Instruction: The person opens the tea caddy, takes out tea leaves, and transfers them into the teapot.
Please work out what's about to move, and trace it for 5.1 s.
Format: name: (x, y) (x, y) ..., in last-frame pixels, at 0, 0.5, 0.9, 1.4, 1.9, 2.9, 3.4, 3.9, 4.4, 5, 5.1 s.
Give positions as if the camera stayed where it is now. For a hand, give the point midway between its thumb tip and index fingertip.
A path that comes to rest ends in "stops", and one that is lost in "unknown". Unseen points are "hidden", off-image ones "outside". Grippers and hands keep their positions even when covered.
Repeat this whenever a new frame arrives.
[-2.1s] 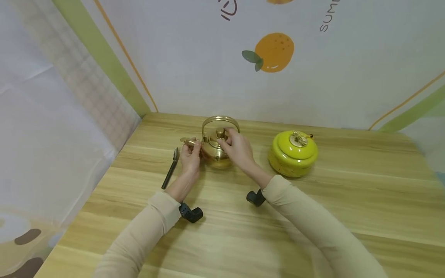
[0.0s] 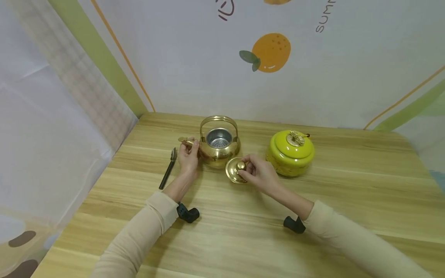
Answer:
gold teapot lid: (238, 170) (239, 182) (238, 185) (239, 185) (244, 189) stops
left hand: (192, 140) (192, 140) (191, 140) (192, 140) (178, 151) (269, 148) (277, 147) stops
right hand: (237, 168) (237, 181) (236, 184) (237, 183) (264, 175) (298, 138) stops

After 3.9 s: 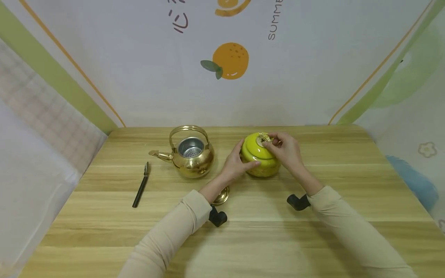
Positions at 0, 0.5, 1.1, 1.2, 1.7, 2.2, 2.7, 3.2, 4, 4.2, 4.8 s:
yellow tea caddy lid with tassel: (261, 144) (261, 144) (261, 144) (261, 144) (261, 144) (260, 144) (260, 144) (268, 137) (305, 155) (303, 159) (303, 164)
right hand: (263, 140) (262, 139) (264, 140) (264, 140) (264, 140) (264, 139) (264, 139) (273, 131) (310, 150) (308, 154) (308, 160)

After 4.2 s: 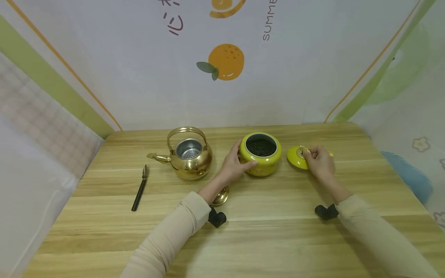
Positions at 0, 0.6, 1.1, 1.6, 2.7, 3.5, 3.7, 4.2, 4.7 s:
yellow tea caddy lid with tassel: (300, 157) (301, 161) (301, 163) (309, 161) stops
black-handled tea scoop: (141, 188) (141, 188) (141, 188) (141, 188) (141, 188) (140, 187) (141, 186) (133, 179) (135, 152)
left hand: (246, 150) (246, 150) (246, 150) (243, 151) (143, 185) (134, 199) (132, 200) (124, 194) (127, 171)
right hand: (305, 152) (305, 158) (307, 156) (289, 142) (268, 146) (268, 145) unknown

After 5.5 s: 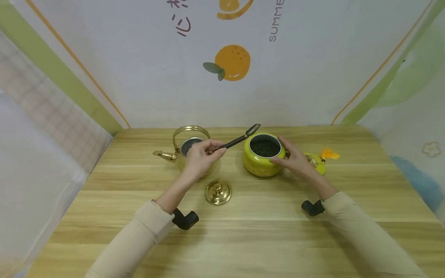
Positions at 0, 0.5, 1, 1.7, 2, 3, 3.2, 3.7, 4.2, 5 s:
black-handled tea scoop: (236, 141) (246, 144) (249, 144) (250, 142) (251, 142) (254, 144) (254, 144) (257, 144) (255, 143) (252, 145)
left hand: (221, 148) (231, 144) (239, 138) (243, 135) (246, 139) (252, 142) (252, 143) (257, 144) (254, 143) (245, 144)

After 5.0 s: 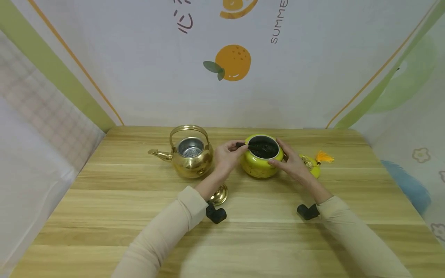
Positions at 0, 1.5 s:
black-handled tea scoop: (252, 146) (223, 149)
left hand: (244, 145) (204, 148)

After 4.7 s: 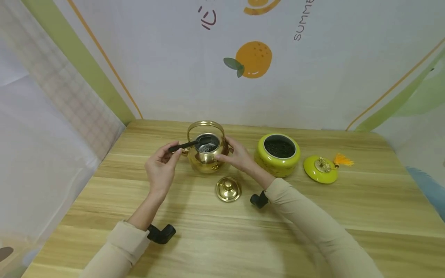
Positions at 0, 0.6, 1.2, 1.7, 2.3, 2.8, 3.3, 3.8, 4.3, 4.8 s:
black-handled tea scoop: (191, 144) (194, 147) (229, 146) (255, 144) (267, 142) (270, 141) (272, 143) (274, 144) (274, 144) (271, 145)
left hand: (176, 147) (174, 148) (210, 145) (239, 139) (256, 135) (262, 134) (267, 141) (272, 142) (268, 141) (261, 141)
right hand: (214, 146) (227, 147) (286, 143) (288, 150) stops

